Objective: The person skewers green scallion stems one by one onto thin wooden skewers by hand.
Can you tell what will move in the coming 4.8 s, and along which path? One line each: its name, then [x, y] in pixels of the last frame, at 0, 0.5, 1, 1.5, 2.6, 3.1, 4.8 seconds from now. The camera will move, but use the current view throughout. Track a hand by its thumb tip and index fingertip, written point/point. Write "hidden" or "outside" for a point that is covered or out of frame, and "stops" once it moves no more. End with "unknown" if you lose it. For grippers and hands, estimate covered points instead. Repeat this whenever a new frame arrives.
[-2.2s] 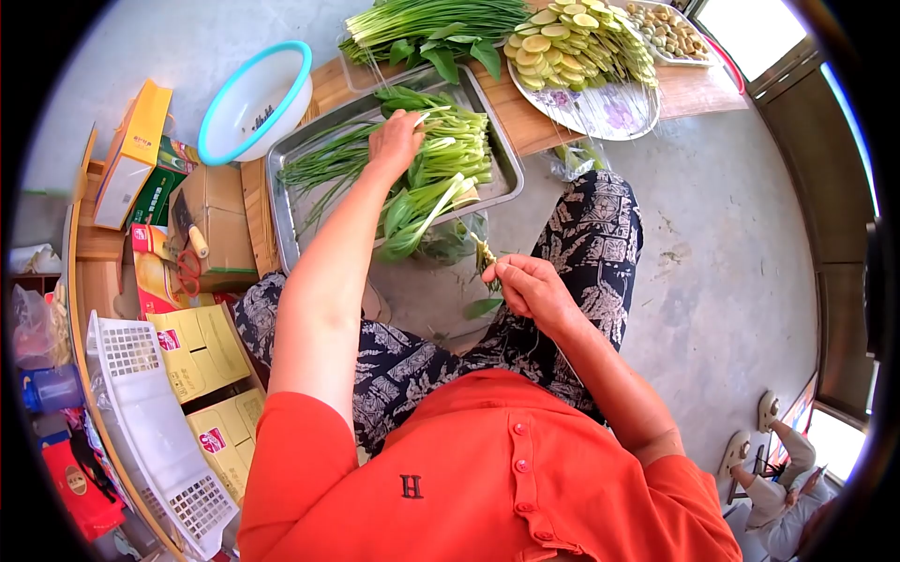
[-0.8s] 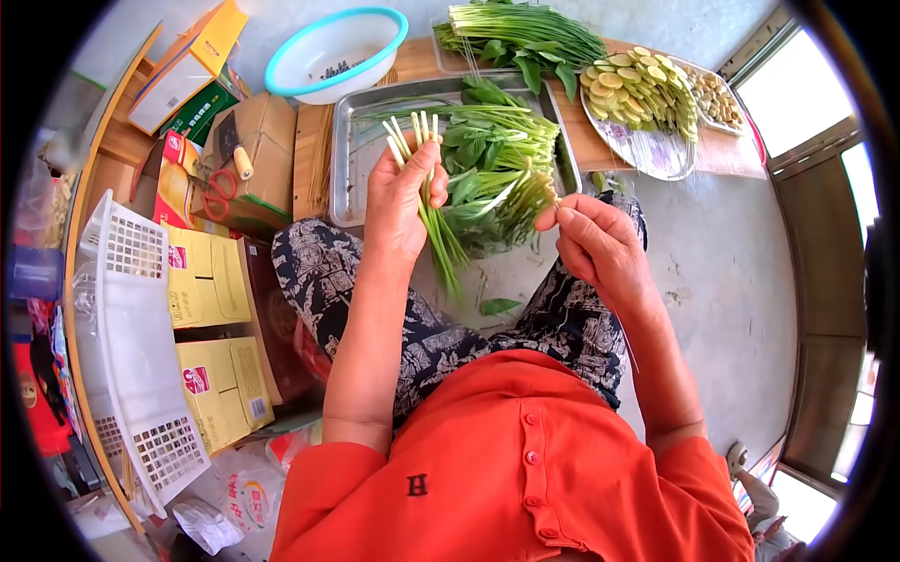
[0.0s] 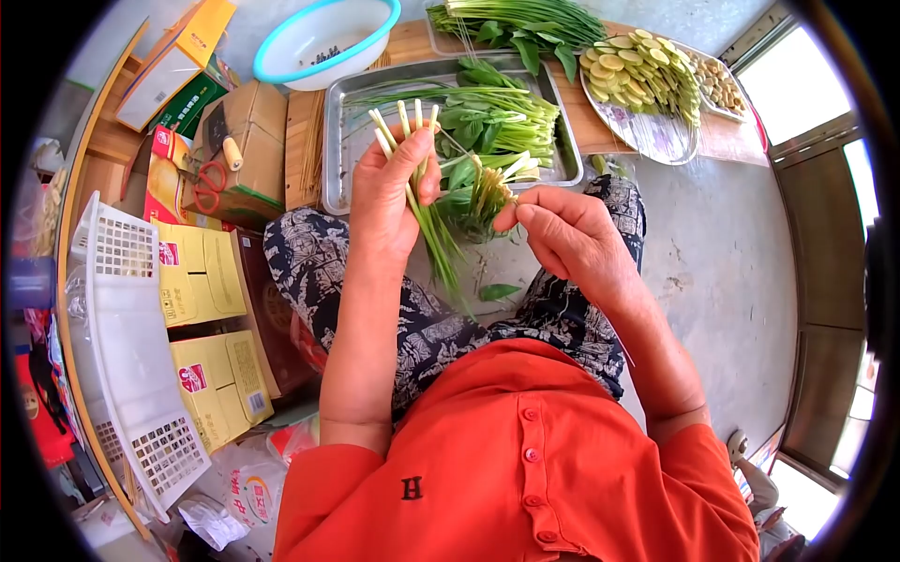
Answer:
bunch of green scallion stems: [419, 197] [419, 205] [416, 208] [419, 212] [418, 212] [432, 220] [423, 220]
left hand: [423, 132]/[431, 129] [437, 143]/[442, 141] [409, 138]/[419, 134] [423, 140]/[434, 137] [435, 147]/[437, 141] [464, 162]/[468, 157] [433, 148]/[429, 145]
right hand: [525, 204]/[502, 229] [529, 212]/[510, 235] [538, 195]/[516, 215] unknown

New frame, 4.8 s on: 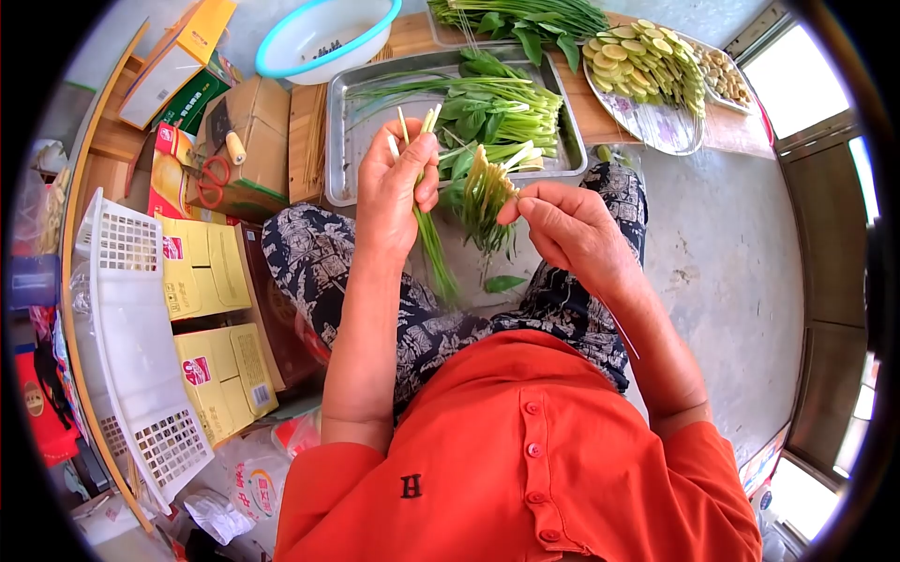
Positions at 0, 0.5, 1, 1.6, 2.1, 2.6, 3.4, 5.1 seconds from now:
left hand: [430, 136]/[427, 132] [427, 135]/[433, 132] [431, 137]/[441, 134] [429, 134]/[443, 134] [431, 134]/[447, 135] stops

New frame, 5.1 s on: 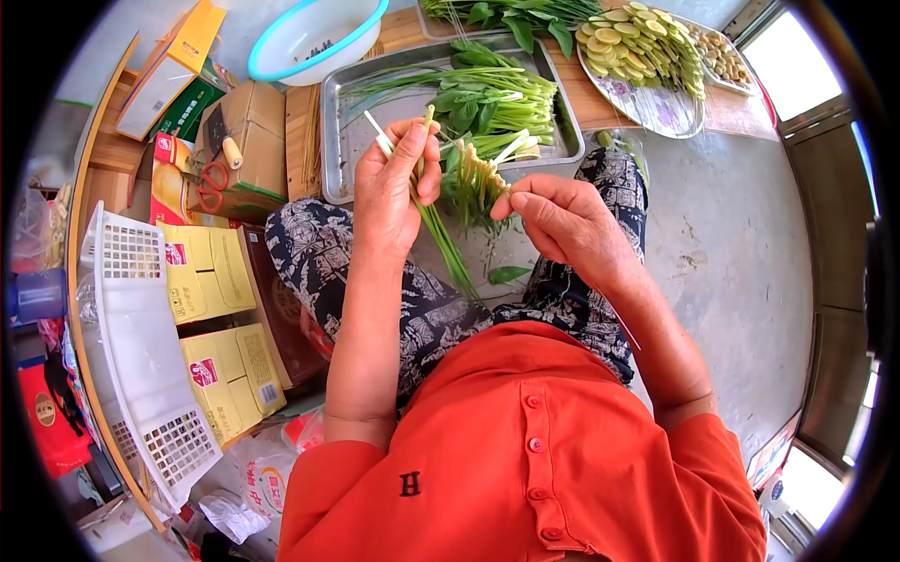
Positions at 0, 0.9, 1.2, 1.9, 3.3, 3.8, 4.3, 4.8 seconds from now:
thin skewer threaded with scallions: hidden [480, 178] [500, 164] [496, 124] [473, 180] stops
left hand: [416, 126]/[433, 129] [442, 139]/[457, 147] [422, 134]/[439, 137] [507, 178]/[509, 182] [415, 129]/[429, 125] [416, 129]/[432, 130] [417, 130]/[433, 130] [432, 138]/[444, 141]

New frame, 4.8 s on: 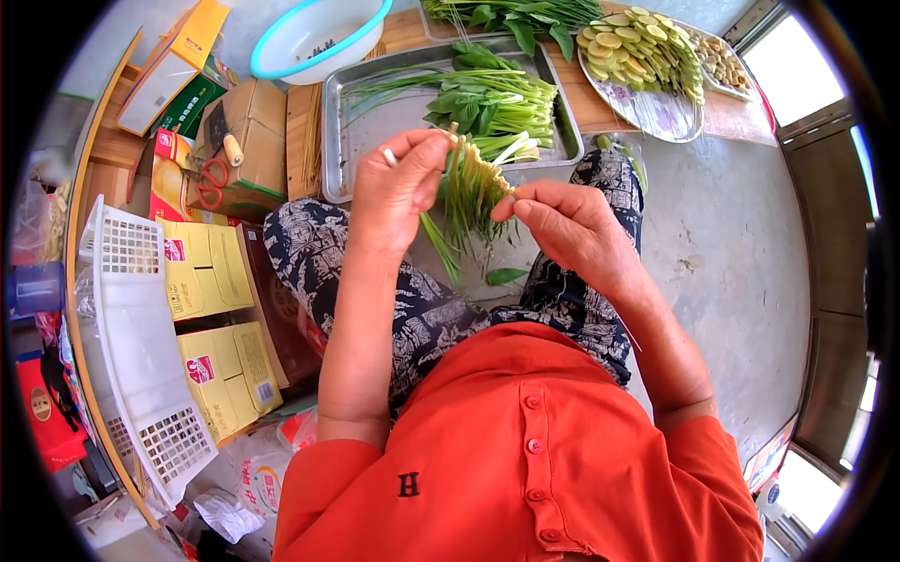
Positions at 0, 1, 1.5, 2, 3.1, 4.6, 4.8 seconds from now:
thin skewer threaded with scallions: [474, 178] [499, 171] [476, 181] hidden [469, 170] [483, 177] [477, 175]
bunch of green scallion stems: [425, 218] [421, 206] [431, 201] [423, 201] [399, 227] hidden hidden
left hand: [435, 137]/[446, 141] [411, 130]/[423, 112] [415, 129]/[442, 114] [424, 131]/[439, 124] [437, 140]/[447, 132] [463, 131]/[485, 127] [482, 144]/[496, 139]
right hand: [521, 204]/[501, 219] [538, 192]/[518, 205] [518, 200]/[499, 216] unknown

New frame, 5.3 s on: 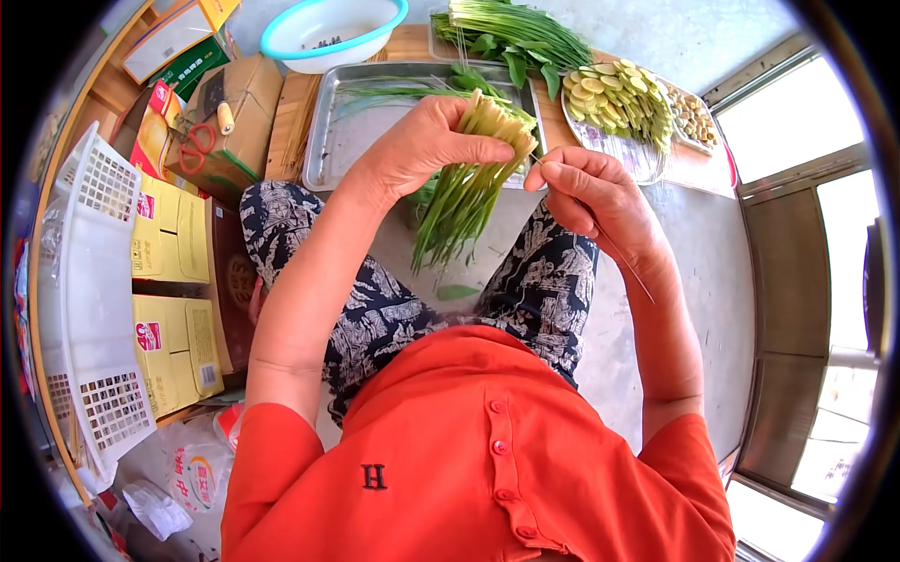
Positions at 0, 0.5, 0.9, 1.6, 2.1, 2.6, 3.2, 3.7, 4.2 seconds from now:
thin skewer threaded with scallions: [481, 163] [485, 172] [489, 169] [543, 189] [572, 200] [569, 197] [565, 193] [532, 160] [499, 168]
small bunch of green scallion stems: [397, 93] [397, 93] [397, 93] [397, 93] [397, 93] [411, 97] [415, 92] [398, 168] [394, 180]
left hand: [512, 156]/[516, 139] [504, 154]/[509, 141] [493, 128]/[506, 127] [497, 134]/[506, 134] [488, 101]/[489, 94] [488, 107]/[491, 100] [486, 55]/[488, 50] [451, 85]/[457, 87] [439, 96]/[444, 95]
right hand: [551, 163]/[530, 186] [551, 163]/[531, 186] [557, 162]/[538, 183] [585, 204]/[571, 218] [602, 224]/[591, 231] unknown

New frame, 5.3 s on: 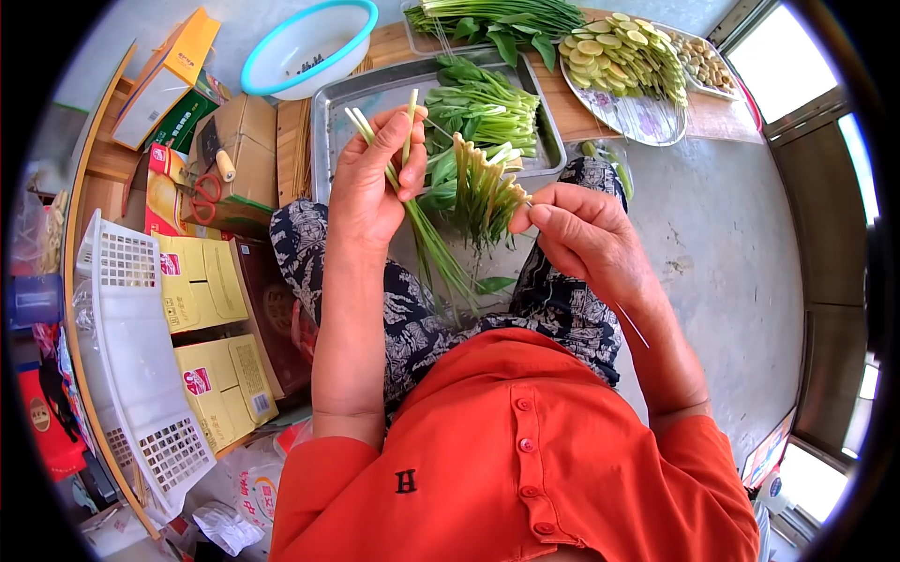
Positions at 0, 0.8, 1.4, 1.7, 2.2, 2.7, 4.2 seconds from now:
thin skewer threaded with scallions: [487, 184] [489, 175] [498, 173] [478, 173] [451, 176] [445, 185] [458, 189]
left hand: [397, 115]/[420, 115] [430, 128]/[447, 128] [383, 111]/[423, 117] [382, 120]/[416, 128] [367, 126]/[401, 115] [379, 137]/[385, 132] [380, 136]/[399, 131]
right hand: [540, 208]/[519, 230] [539, 194]/[521, 217] [551, 189]/[531, 209] [534, 189]/[517, 213] [506, 192]/[491, 215] [499, 199]/[481, 222] [510, 206]/[491, 228]

